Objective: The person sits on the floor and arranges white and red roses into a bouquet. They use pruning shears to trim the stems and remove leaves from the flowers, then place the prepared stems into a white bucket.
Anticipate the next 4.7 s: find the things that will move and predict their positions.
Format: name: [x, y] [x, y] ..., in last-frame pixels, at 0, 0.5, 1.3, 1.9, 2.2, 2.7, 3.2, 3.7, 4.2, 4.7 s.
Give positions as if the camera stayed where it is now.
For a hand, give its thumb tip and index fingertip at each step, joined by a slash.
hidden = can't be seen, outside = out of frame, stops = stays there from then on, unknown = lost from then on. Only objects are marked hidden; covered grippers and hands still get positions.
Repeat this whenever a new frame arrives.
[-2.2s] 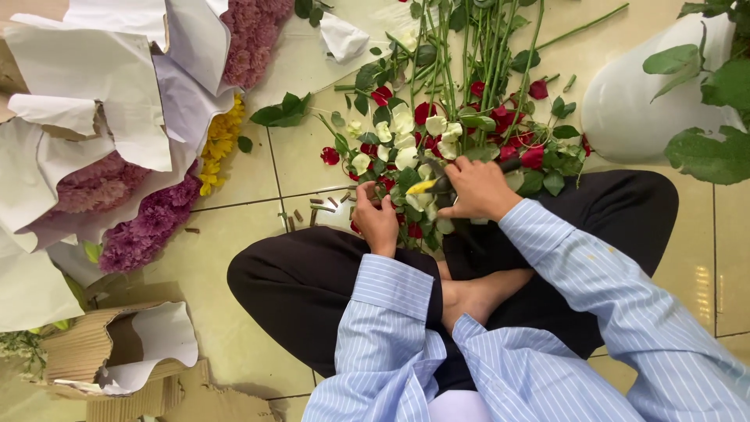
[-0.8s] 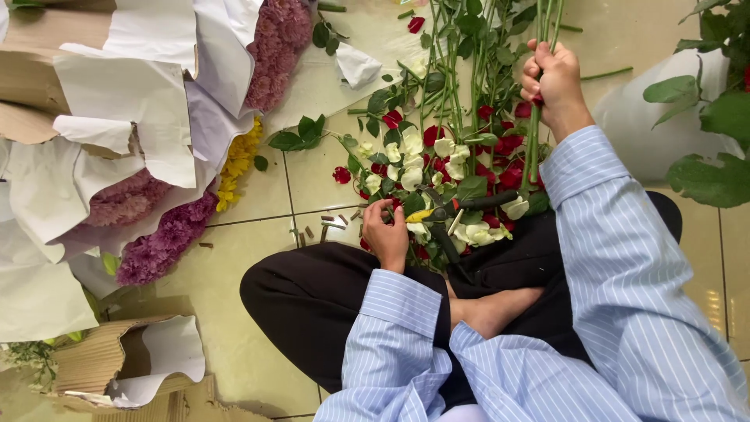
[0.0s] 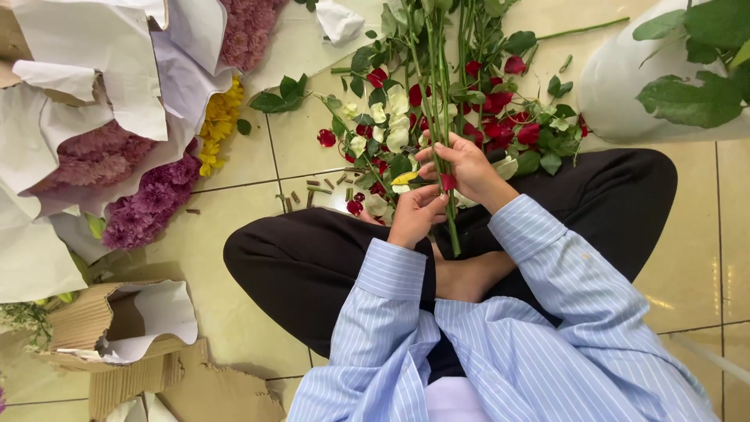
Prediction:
black and yellow pruning shears: [427, 182] [427, 182] [427, 182] [443, 209] [525, 173] [477, 259] [477, 264] [488, 254] [462, 249] [464, 239]
long-stemmed white rose: [445, 82] [457, 97] [434, 90] [443, 85] [442, 90] [446, 94] [451, 96] [452, 104] stops
long-stemmed white rose: [434, 82] [431, 97] [407, 89] [408, 85] [407, 92] [408, 96] [411, 98] [413, 99] stops
long-stemmed white rose: [420, 82] [416, 97] [392, 90] [392, 86] [390, 93] [392, 96] [393, 99] [395, 99] [396, 100] [401, 101]
left hand: [449, 196]/[449, 184] [448, 197]/[441, 183] [411, 207]/[415, 195] [425, 221]/[427, 213] [419, 243]/[422, 213] [432, 243]/[419, 217] [447, 250]/[427, 226] [422, 237]/[423, 222] [426, 240]/[427, 240] [418, 236]/[427, 226]
right hand: [435, 145]/[426, 135] [451, 174]/[441, 162] [449, 221]/[455, 158] [433, 216]/[458, 168] [538, 210]/[516, 193] [486, 287]/[492, 279] [491, 296]/[497, 290] [486, 281]/[493, 273] [470, 280]/[476, 273] [472, 267]/[471, 248]

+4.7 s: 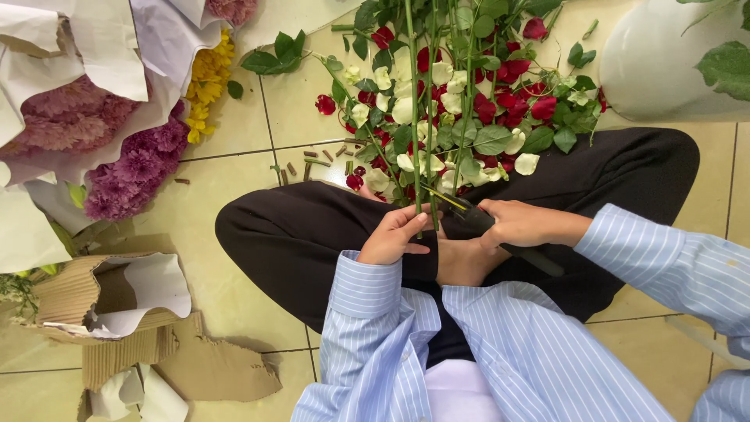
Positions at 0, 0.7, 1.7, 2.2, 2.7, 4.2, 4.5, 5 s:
black and yellow pruning shears: [476, 220] [463, 226] [540, 74] stops
long-stemmed white rose: [470, 70] [470, 70] [451, 38] [483, 17] [453, 126] [487, 202] [474, 205] [472, 215]
long-stemmed white rose: [432, 64] [433, 66] [429, 38] [472, 20] [420, 113] [415, 129] stops
long-stemmed white rose: [414, 64] [417, 66] [407, 38] [461, 21] [394, 129] [379, 149] stops
left hand: [425, 215]/[434, 205] [427, 216]/[439, 221] [417, 121]/[408, 103] [462, 116]/[456, 114] [424, 145]/[435, 118] [488, 195]/[479, 187] [472, 195]/[463, 184] [468, 208]/[468, 197]
right hand: [482, 250]/[480, 229] [479, 249]/[483, 247] [420, 101]/[429, 97] [460, 56]/[463, 61] [572, 264]/[573, 280] [467, 177]/[489, 163] [473, 175]/[477, 165] [508, 143]/[511, 134]

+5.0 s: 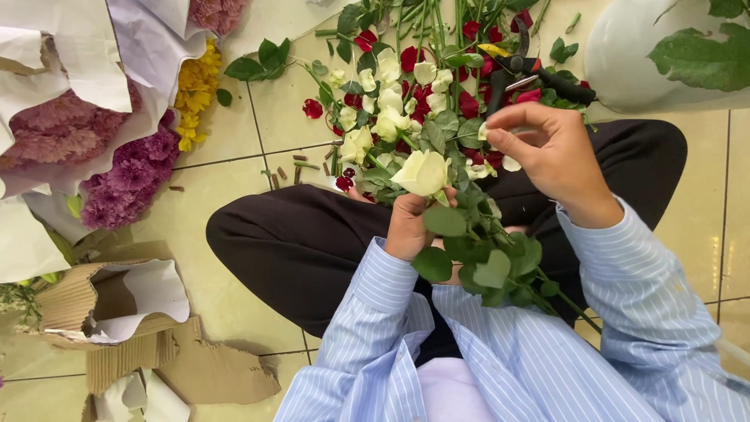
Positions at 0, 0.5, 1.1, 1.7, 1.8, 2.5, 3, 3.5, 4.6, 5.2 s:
long-stemmed white rose: [450, 209] [452, 211] [453, 215] [454, 214] [450, 217] [456, 212] [464, 207] [550, 151] hidden hidden
long-stemmed white rose: [391, 125] [391, 125] [391, 125] [391, 125] [391, 125] [391, 125] [391, 125] [391, 125] [426, 152] [410, 129]
left hand: [451, 203]/[451, 192] [446, 207]/[451, 200] [445, 207]/[449, 200] [446, 206]/[451, 203] [440, 205]/[446, 203] [459, 202]/[443, 182] [464, 187]/[443, 191] [408, 167]/[398, 166] [426, 138]/[427, 130] [434, 151]/[432, 174]
right hand: [482, 136]/[485, 127] [449, 187]/[451, 176] [449, 195]/[452, 200] [455, 168]/[453, 173] [467, 150]/[462, 158] [441, 191]/[447, 154] [481, 172]/[479, 160] [543, 175]/[578, 112] [470, 160]/[477, 136] [401, 142]/[411, 99]

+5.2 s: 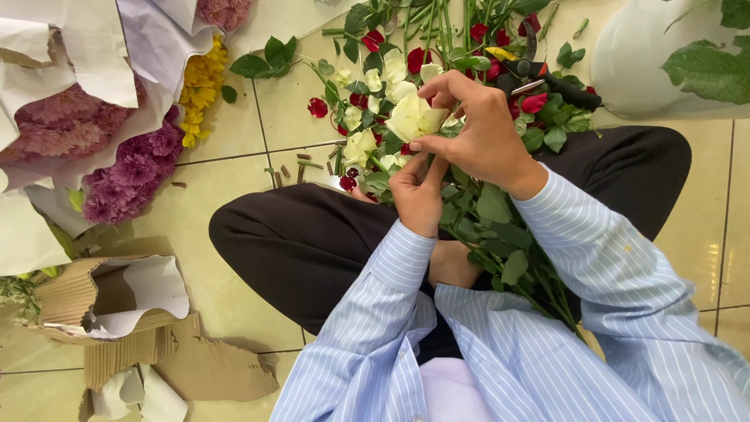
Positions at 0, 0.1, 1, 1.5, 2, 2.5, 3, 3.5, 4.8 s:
long-stemmed white rose: [422, 131] [418, 129] [432, 164] [429, 172] [425, 174] [462, 168] hidden hidden hidden
long-stemmed white rose: [362, 149] [362, 149] [362, 149] [362, 149] [362, 149] [362, 149] [362, 149] [399, 178] [429, 161]
left hand: [442, 152]/[439, 176] [438, 152]/[444, 168] [426, 157]/[428, 151] [416, 159]/[420, 167] [413, 158]/[424, 152] [450, 132]/[441, 134] [360, 161]/[360, 167] [390, 164]/[388, 168] [431, 169]/[436, 170]
right hand: [410, 144]/[422, 100] [414, 147]/[425, 128] [436, 128]/[419, 127] [460, 106]/[456, 111] [429, 135]/[425, 127] [485, 259]/[505, 244] [512, 216]/[524, 185] [458, 247]/[459, 232] [423, 144]/[427, 133]

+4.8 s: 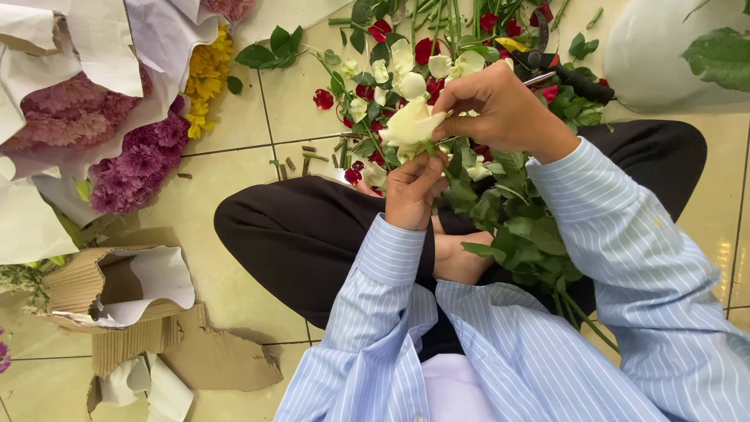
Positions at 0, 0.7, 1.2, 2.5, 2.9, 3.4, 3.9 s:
long-stemmed white rose: [436, 152] [431, 166] [423, 165] [429, 165] stops
left hand: [437, 161]/[442, 162] [423, 161]/[427, 165] [418, 161]/[424, 167] [427, 161]/[428, 160] [431, 165]/[427, 166] [419, 162]/[432, 167] [424, 163]/[437, 167]
right hand: [430, 136]/[434, 124] [420, 149]/[425, 131] [431, 135]/[436, 130] [415, 148]/[429, 131] [410, 155]/[419, 152] [444, 105]/[445, 77] [407, 148]/[417, 133]

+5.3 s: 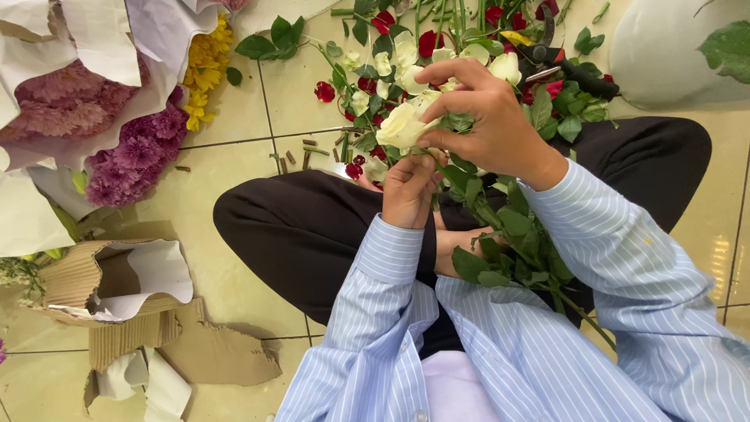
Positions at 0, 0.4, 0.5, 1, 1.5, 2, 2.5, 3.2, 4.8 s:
long-stemmed white rose: [511, 82] [511, 82] [511, 82] [511, 82] [511, 82] [605, 140] [704, 176] hidden outside
long-stemmed white rose: hidden hidden hidden hidden [466, 147] [467, 136] [479, 156] [438, 141] outside
long-stemmed white rose: [436, 164] [432, 167] [430, 167] [440, 166] [453, 152] [451, 141] [452, 144] [427, 150] outside
left hand: [430, 160]/[433, 164] [426, 161]/[437, 163] [422, 161]/[437, 160] [426, 150]/[436, 151] [454, 140]/[451, 131] [474, 132]/[465, 113] [475, 145]/[440, 126] [429, 110]/[430, 108] [621, 302]/[629, 275]
right hand: [417, 138]/[425, 124] [437, 109]/[451, 105] [454, 83]/[461, 59] [493, 59]/[498, 12] [520, 181]/[523, 153] [566, 187]/[536, 159] [580, 180]/[564, 150] [556, 288]/[567, 225] outside

